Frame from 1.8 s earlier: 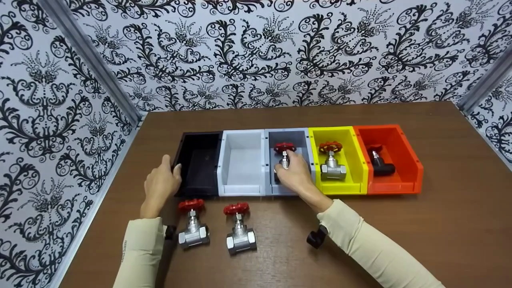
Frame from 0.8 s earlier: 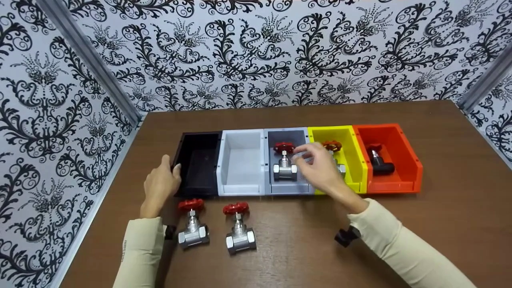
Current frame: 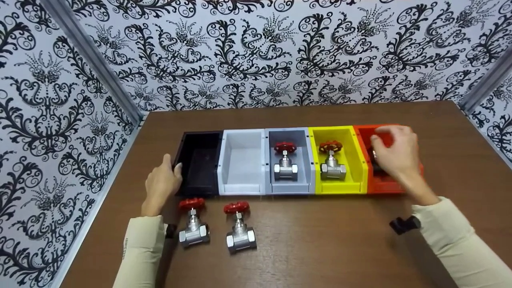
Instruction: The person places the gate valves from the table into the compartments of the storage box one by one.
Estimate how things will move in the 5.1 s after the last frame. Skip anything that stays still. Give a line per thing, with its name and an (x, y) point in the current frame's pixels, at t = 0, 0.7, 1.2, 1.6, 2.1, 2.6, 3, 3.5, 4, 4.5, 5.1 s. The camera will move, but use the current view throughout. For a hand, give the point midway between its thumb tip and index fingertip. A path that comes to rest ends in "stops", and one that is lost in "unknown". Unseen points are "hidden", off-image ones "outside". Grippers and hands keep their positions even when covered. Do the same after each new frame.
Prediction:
left hand: (176, 165) (176, 165) (176, 166) (176, 167) (176, 166) (175, 166) (177, 170) (175, 177) (191, 188) (204, 196) (226, 213)
right hand: (377, 136) (412, 144) (413, 151) (411, 154) (412, 156) (411, 157) (410, 159) stops

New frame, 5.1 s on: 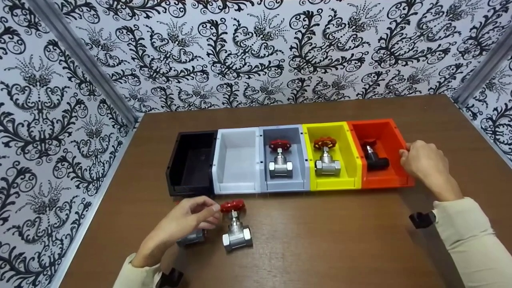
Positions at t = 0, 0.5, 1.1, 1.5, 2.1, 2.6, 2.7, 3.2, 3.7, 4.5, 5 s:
silver gate valve with red handwheel: (236, 226) (236, 226) (236, 226) (236, 226) (234, 225) (233, 224) (231, 223) (231, 221) (231, 222) (229, 208) (229, 198)
left hand: (221, 211) (231, 219) (231, 220) (237, 220) (236, 219) (234, 215) (234, 215) (234, 217) (238, 222) (236, 206) (235, 195)

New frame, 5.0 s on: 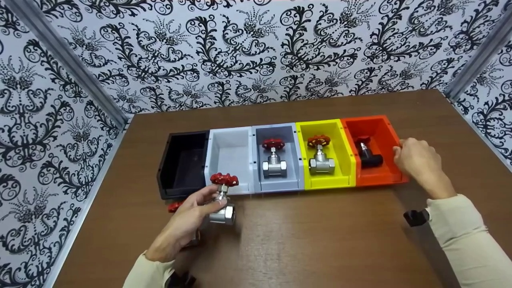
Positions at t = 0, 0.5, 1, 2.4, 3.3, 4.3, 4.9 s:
silver gate valve with red handwheel: (222, 200) (225, 187) (228, 179) (231, 163) (232, 159) stops
left hand: (229, 197) (231, 184) (233, 176) (236, 161) (235, 157) stops

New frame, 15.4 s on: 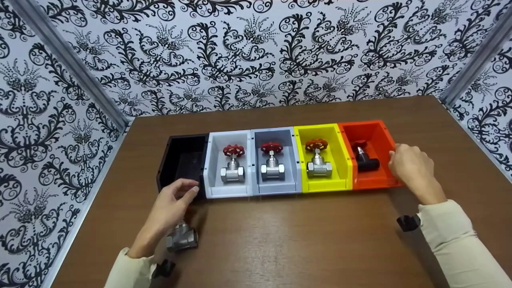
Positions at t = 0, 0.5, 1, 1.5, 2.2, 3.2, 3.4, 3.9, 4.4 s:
left hand: (200, 189) (186, 193) (181, 211) (179, 218) (178, 221) (181, 218) (185, 221) stops

